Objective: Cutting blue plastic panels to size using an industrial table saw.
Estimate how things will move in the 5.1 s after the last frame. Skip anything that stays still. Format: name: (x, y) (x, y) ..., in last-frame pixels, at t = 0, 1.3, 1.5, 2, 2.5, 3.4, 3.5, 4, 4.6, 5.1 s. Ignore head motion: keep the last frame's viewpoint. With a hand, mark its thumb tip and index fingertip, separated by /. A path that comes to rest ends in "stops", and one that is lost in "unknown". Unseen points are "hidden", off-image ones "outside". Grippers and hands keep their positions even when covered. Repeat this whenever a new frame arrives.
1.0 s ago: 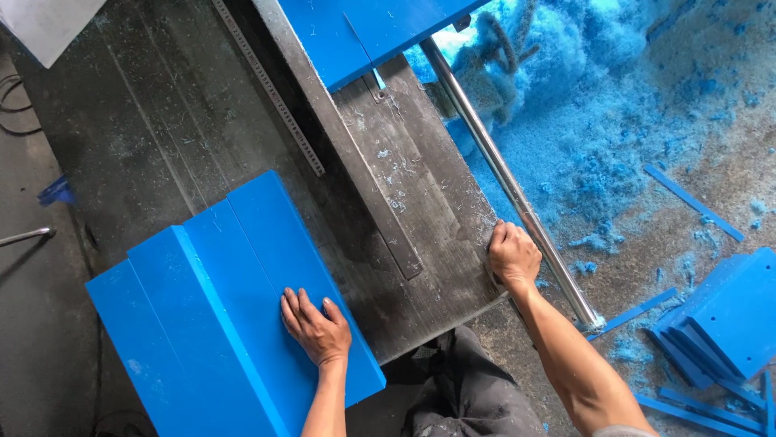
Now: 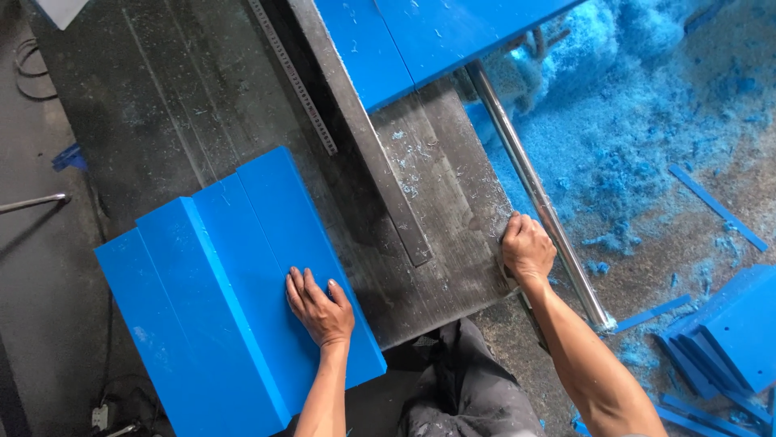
narrow blue plastic strip: (363, 49) (332, 26) (327, 29) (351, 72) (391, 148) (462, 269) (464, 285) (365, 364) (239, 301) (254, 290)
left hand: (329, 281)/(307, 269) (332, 283)/(310, 271) (330, 282)/(307, 271) (328, 283)/(306, 271) (325, 288)/(304, 278) (329, 288)/(306, 279) (329, 287)/(306, 278) (187, 362)/(159, 370) (197, 343)/(200, 344) (190, 342)/(194, 343)
right hand: (516, 215)/(516, 225) (383, 123)/(373, 99) (387, 136)/(374, 112) (401, 169)/(387, 146) (439, 275)/(427, 248) (477, 349)/(496, 295) (485, 359)/(503, 301) outside/(424, 377) (290, 366)/(273, 328) (439, 306)/(438, 291)

